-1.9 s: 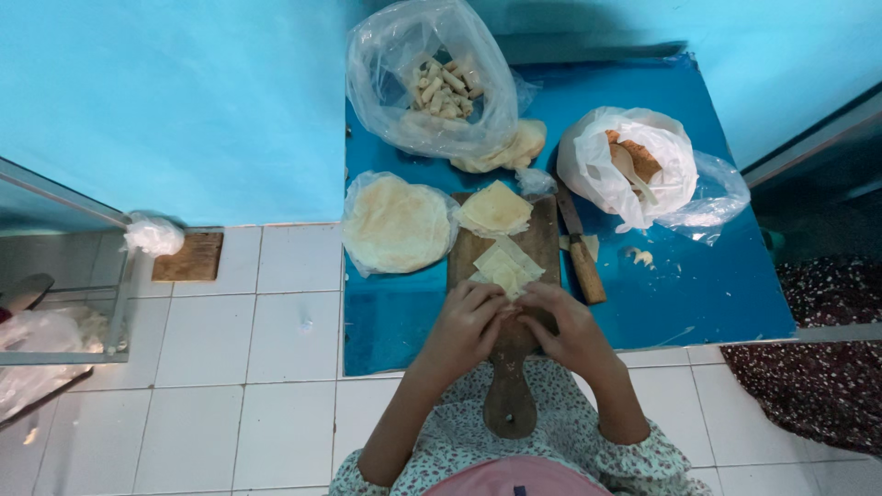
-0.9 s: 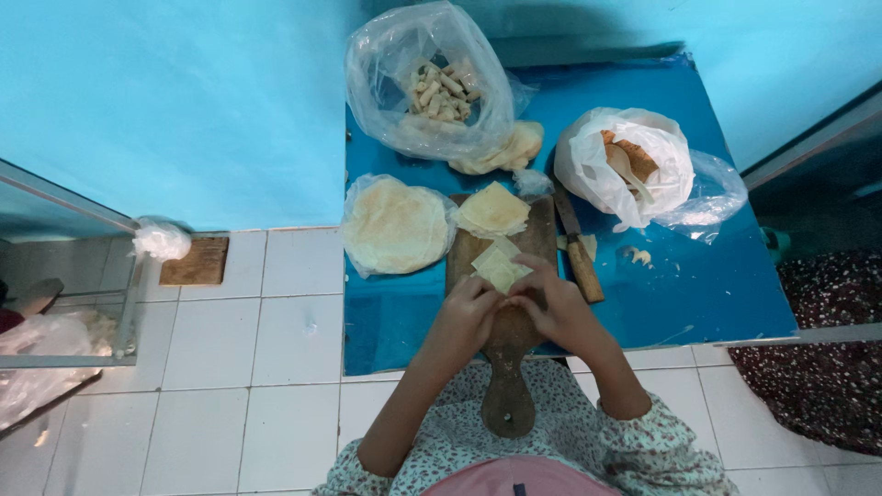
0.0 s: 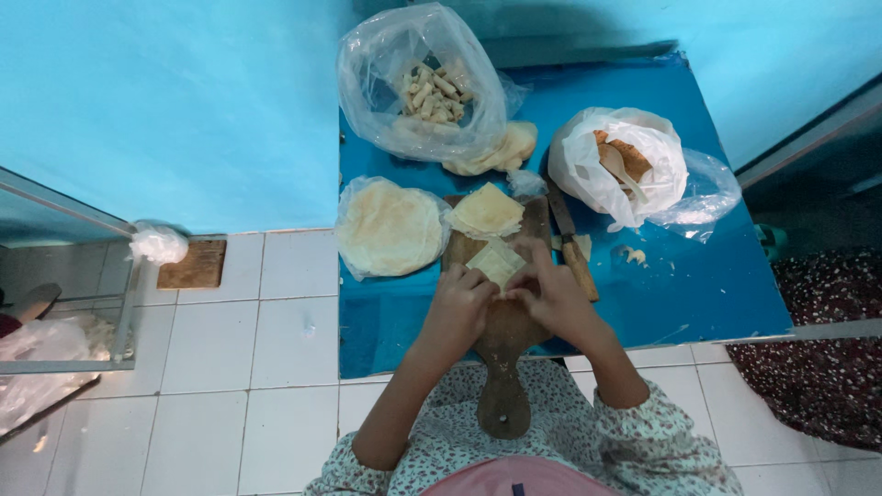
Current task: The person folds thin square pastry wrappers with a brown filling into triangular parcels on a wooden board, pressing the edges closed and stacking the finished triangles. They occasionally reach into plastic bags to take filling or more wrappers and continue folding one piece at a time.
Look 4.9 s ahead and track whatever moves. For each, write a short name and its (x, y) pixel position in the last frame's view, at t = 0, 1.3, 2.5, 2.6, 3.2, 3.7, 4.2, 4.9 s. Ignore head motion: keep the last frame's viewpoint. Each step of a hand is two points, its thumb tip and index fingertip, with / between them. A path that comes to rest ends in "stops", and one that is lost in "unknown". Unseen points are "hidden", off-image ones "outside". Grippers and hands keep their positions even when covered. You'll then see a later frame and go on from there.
white plastic spoon: (623, 174) (623, 174) (623, 174) (623, 174) (623, 174) (631, 163) (647, 193) (520, 278)
left hand: (488, 300)/(496, 293) (484, 285)/(487, 281) (509, 291)/(516, 275) (511, 288)/(517, 276) (446, 165)/(440, 130) (474, 292)/(467, 269) (476, 300)/(461, 276) (474, 288)/(468, 270)
right hand: (508, 293)/(514, 245) (515, 280)/(514, 252) (517, 288)/(531, 236) (526, 284)/(538, 239) (622, 182)/(650, 152) (643, 160)/(675, 144) (692, 205)/(721, 192) (564, 291)/(577, 282)

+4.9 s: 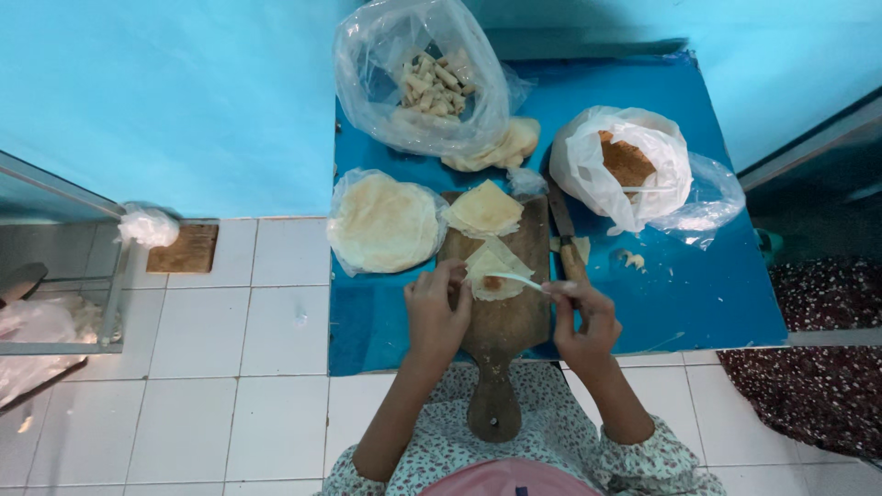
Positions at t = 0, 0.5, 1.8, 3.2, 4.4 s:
white plastic spoon: (515, 278) (516, 287) (631, 173) stops
left hand: (468, 286)/(463, 268) (471, 288)/(466, 270) (485, 293)/(490, 278) (486, 299)/(491, 284) (483, 285)/(487, 277)
right hand: (559, 293)/(573, 284) (571, 304)/(586, 302) (521, 287)/(541, 258) (507, 301)/(522, 275) (508, 283)/(506, 246)

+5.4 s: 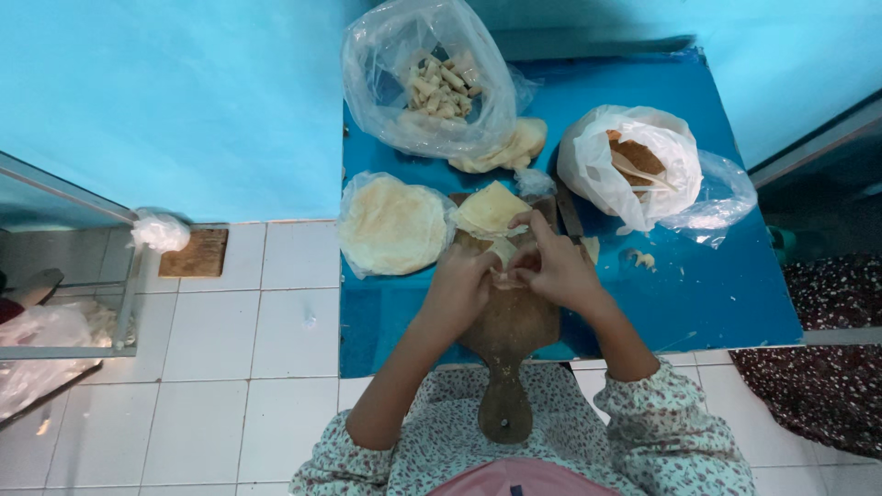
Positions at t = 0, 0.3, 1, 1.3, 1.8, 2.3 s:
left hand: (490, 277)/(494, 275) (490, 268)/(490, 269) (482, 283)/(490, 275) (486, 277)/(490, 273) (487, 269)/(495, 260) (497, 262)/(494, 250)
right hand: (512, 275)/(515, 227) (516, 272)/(513, 240) (514, 280)/(509, 253) (514, 273)/(515, 235) (509, 270)/(512, 242) (530, 259)/(561, 227)

